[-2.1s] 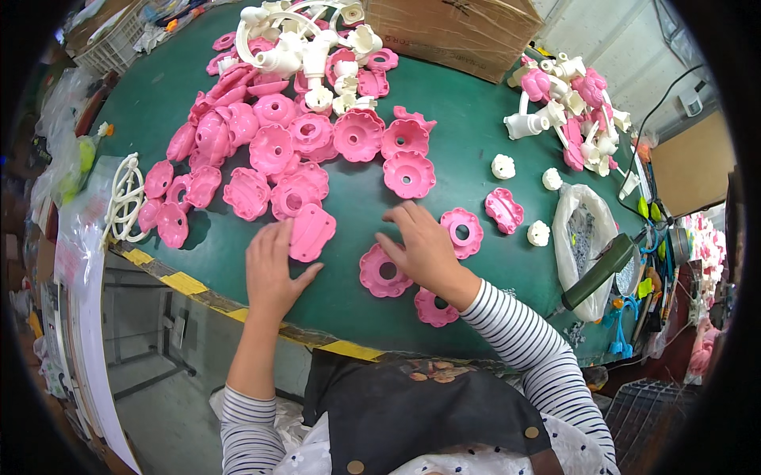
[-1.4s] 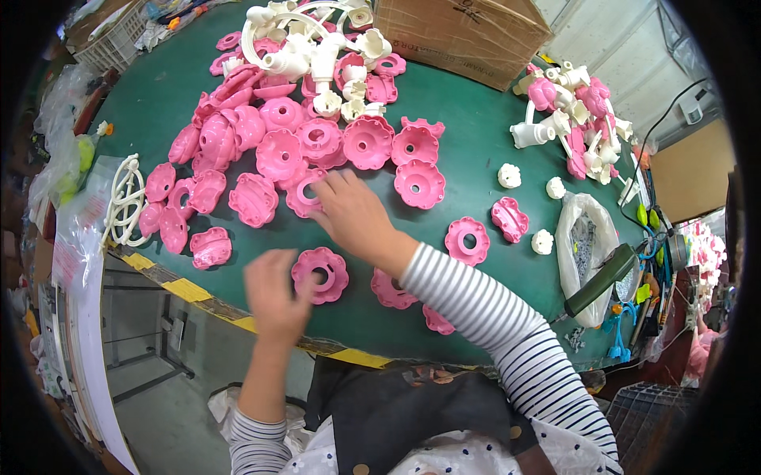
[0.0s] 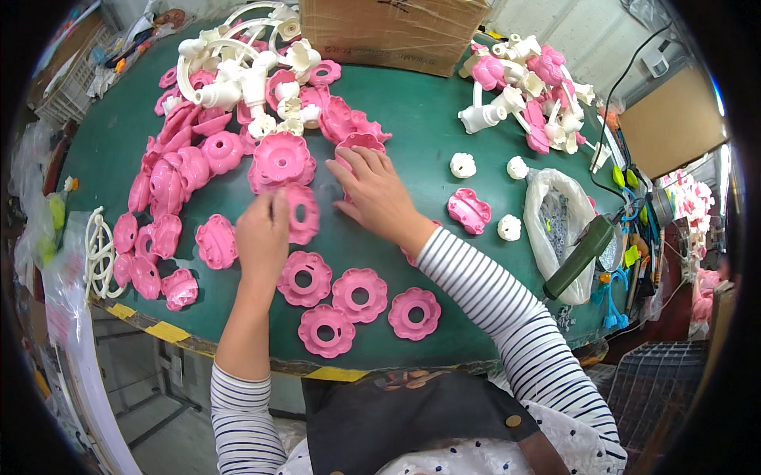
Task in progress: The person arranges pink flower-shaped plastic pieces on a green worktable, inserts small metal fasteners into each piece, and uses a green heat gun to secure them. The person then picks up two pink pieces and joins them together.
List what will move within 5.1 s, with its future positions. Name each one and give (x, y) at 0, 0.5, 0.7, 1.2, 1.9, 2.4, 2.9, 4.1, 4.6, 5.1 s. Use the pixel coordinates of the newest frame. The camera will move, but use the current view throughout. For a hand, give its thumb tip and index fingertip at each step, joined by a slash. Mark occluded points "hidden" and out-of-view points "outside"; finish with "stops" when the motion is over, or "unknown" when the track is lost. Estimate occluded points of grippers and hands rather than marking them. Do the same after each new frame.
pink flower ring: (298, 214) (375, 256) stops
pink flower ring: hidden hidden (304, 173) (347, 196) (364, 209) stops
pink flower ring: hidden (273, 168) (254, 197) (275, 212) (308, 233) stops
pink flower ring: (323, 72) (323, 72) (323, 72) (323, 72) (323, 72) (323, 72) (325, 76) (331, 160) (388, 152) (388, 152)
pink flower bowl: (360, 152) (396, 160) (396, 160) (437, 137) (455, 132) stops
pink flower bowl: (361, 145) (361, 145) (361, 145) (361, 145) (363, 126) (385, 89) (402, 86) stops
pink oblong plastic plate: hidden hidden hidden hidden (315, 100) (317, 102) (321, 132) (252, 200) stops
left hand: (287, 196)/(278, 209) (281, 180)/(265, 154) (275, 202)/(250, 183) (349, 211)/(336, 180) (350, 155)/(349, 132) (331, 127)/(316, 111) (320, 161)/(315, 142) (249, 219)/(237, 209) (170, 201)/(161, 198) (152, 210)/(144, 207)
right hand: (341, 199)/(332, 167) (286, 193)/(285, 158) (306, 193)/(301, 152) (377, 186)/(385, 139) (388, 106)/(404, 80) (380, 117)/(380, 94) (326, 92)/(319, 85) (362, 164)/(338, 154) (248, 185)/(225, 173) (233, 165)/(216, 157)

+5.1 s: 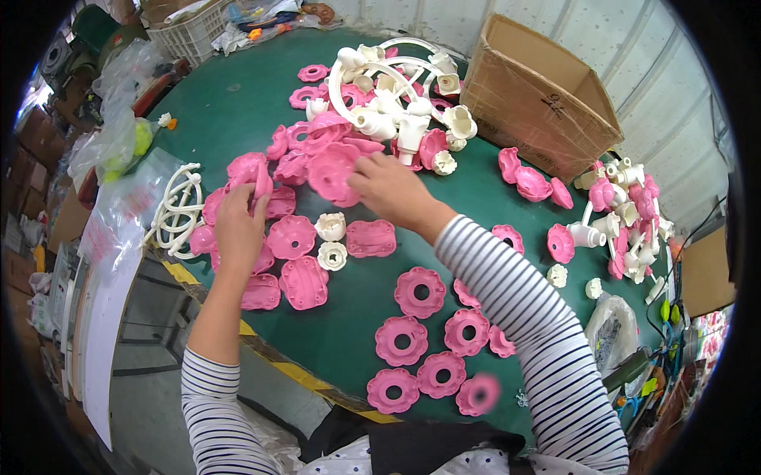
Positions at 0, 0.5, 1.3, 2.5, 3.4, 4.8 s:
pink flower ring: (502, 341) (502, 341) (502, 341) (502, 341) (502, 341) (514, 367)
pink flower ring: (507, 240) (507, 240) (507, 240) (495, 240) (489, 250) (489, 250)
pink flower ring: (464, 230) (464, 230) (464, 230) (451, 231) (468, 243) (471, 247)
pink flower ring: hidden hidden (370, 253) (443, 299) stops
left hand: (266, 200)/(257, 192) (314, 189)/(311, 167) (365, 272)/(345, 235) (449, 256)/(459, 236) (477, 257)/(482, 234) (429, 389)/(444, 349)
right hand: (365, 195)/(353, 181) (388, 186)/(394, 174) (412, 246)/(413, 220) (497, 249)/(502, 229) (566, 269)/(570, 264) (503, 356)/(515, 336)

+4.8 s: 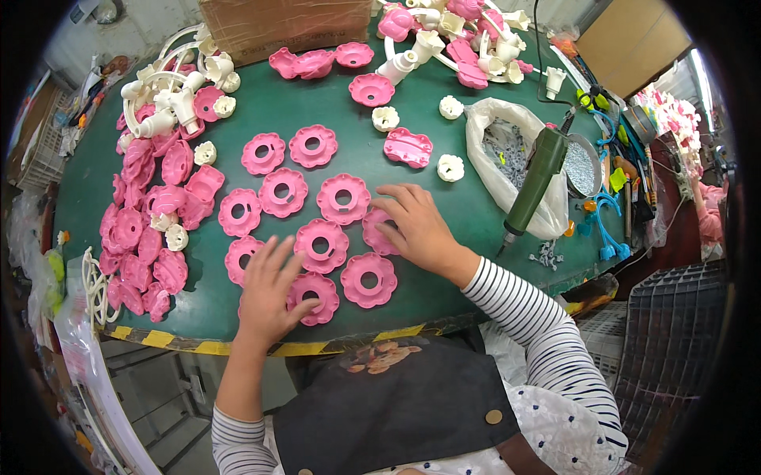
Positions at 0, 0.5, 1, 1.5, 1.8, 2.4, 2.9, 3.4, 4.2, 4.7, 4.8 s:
pink flower ring: (313, 298) (316, 312) (308, 313) stops
pink flower ring: (382, 232) (363, 246) (357, 243) (356, 250) stops
pink flower ring: (321, 246) (321, 246) (310, 255) (301, 260) stops
pink flower ring: (342, 198) (342, 198) (342, 198) (341, 192) (360, 194) stops
pink flower ring: (283, 191) (283, 191) (283, 191) (283, 191) (298, 203) stops
pink flower ring: (313, 146) (313, 146) (313, 146) (313, 146) (313, 146) (319, 146) (416, 184) stops
pink flower ring: (263, 153) (263, 153) (263, 153) (263, 153) (263, 153) (272, 151) (391, 192) (422, 230) (412, 246) stops
pile of small silver screws: (438, 251) (438, 251) (438, 251) (438, 251) (438, 251) (438, 251) (438, 251) (438, 251) (447, 246) (453, 242) (448, 248)
left hand: (320, 301)/(301, 254) (334, 300)/(323, 267) (313, 273)/(312, 241) (308, 228)/(301, 201) (284, 219)/(290, 204) (270, 163)/(274, 138) (386, 211)/(390, 177) (417, 248)/(421, 217) (410, 263)/(415, 237) (219, 223)/(206, 212) (202, 220)/(189, 207)
right hand: (380, 228)/(375, 201) (370, 255)/(358, 229) (361, 265)/(361, 231) (342, 205)/(334, 178) (366, 210)/(345, 188) (321, 155)/(307, 135) (419, 195)/(412, 167) (440, 223)/(439, 200) (433, 244)/(437, 234) (448, 242)/(444, 227) (436, 245)/(432, 230)

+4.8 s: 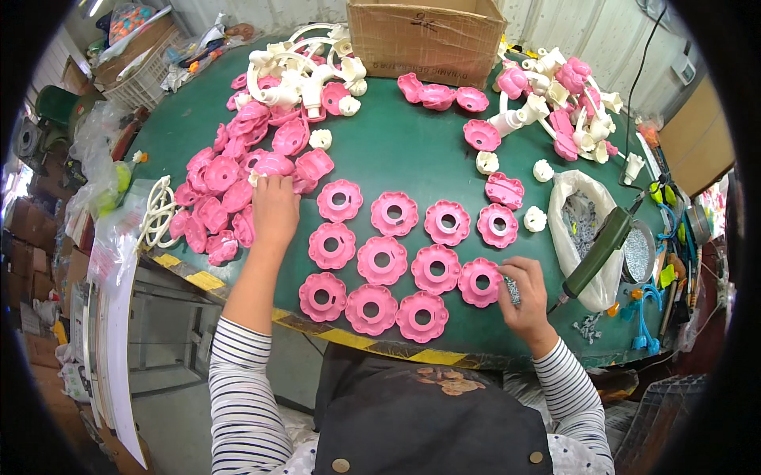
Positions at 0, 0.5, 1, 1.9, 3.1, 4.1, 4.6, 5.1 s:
pink flower ring: hidden hidden hidden (207, 215) (260, 199) (473, 332) stops
pink flower ring: hidden hidden hidden hidden hidden hidden (249, 162) (259, 135)
left hand: (298, 195)/(291, 179) (294, 199)/(287, 178) (229, 249)/(215, 235) (218, 225)/(209, 214) (236, 201)/(243, 185) (325, 213)/(315, 191) (222, 191)/(219, 179) (246, 148)/(238, 136)
right hand: (502, 286)/(503, 270) (478, 296)/(475, 284) (457, 296)/(452, 286) (448, 306)/(442, 293) (481, 301)/(485, 285) (460, 295)/(466, 273) (257, 162)/(259, 155) (262, 189)/(257, 157)

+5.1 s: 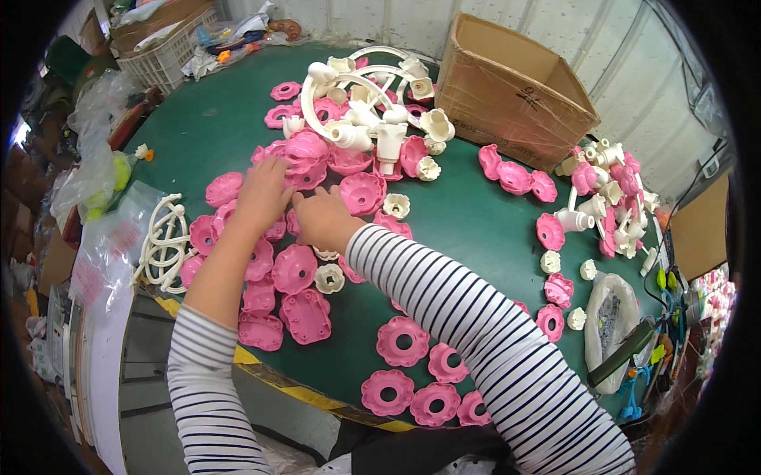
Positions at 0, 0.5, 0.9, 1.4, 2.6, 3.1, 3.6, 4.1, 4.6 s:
pink flower ring: (330, 191) (361, 159) (501, 261) (493, 257) (516, 271) stops
left hand: (290, 186)/(283, 168) (264, 156)/(259, 156) (458, 283)/(462, 273) (458, 267)/(468, 250) (395, 204)/(397, 191) (288, 163)/(289, 154) (298, 163)/(302, 148) (428, 256)/(447, 240) (380, 254)/(381, 240)
right hand: (302, 240)/(299, 198) (387, 153)/(375, 139) (509, 282)/(502, 266) (486, 264)/(498, 246) (515, 275)/(511, 249) (471, 271)/(466, 249) (463, 271)/(458, 251) (429, 189)/(422, 184) (448, 245)/(444, 234)

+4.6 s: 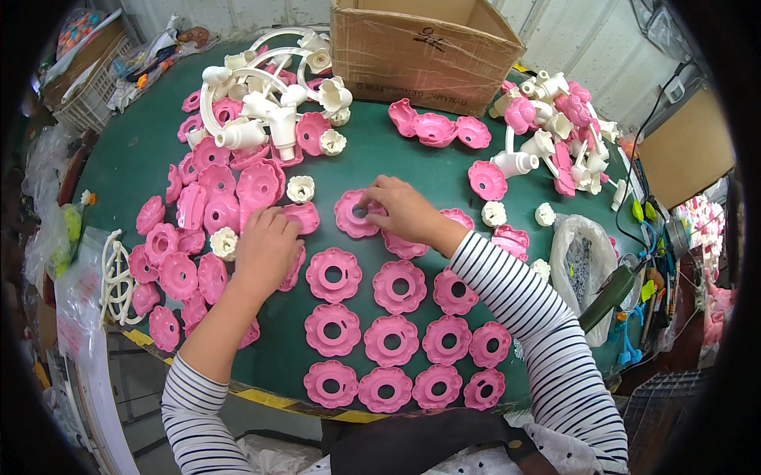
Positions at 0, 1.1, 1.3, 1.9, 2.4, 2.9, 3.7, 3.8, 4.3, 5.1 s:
pink flower ring: (358, 213) (353, 225) (354, 227) stops
bunch of small gray fasteners: hidden hidden hidden hidden hidden (576, 353) (571, 340) (570, 338) (575, 345) (506, 399)
green electric screwdriver: (606, 298) (606, 298) (606, 298) (606, 298) (626, 303) (616, 321) stops
left hand: (297, 243)/(293, 228) (338, 236)/(356, 214) (333, 236)/(351, 210) (325, 275)/(327, 253) (326, 217)/(324, 200) (499, 335)/(521, 323) (522, 409)/(530, 400) (522, 410)/(528, 401) (517, 403)/(517, 400) (499, 371)/(513, 380)
right hand: (369, 217)/(363, 206) (518, 242)/(520, 227) (503, 243)/(504, 226) (524, 251)/(530, 233) (572, 316)/(582, 308) (578, 362)/(596, 349) (563, 341)/(571, 338) (565, 340)/(572, 340) (573, 336)/(576, 346) (506, 407)/(523, 399)

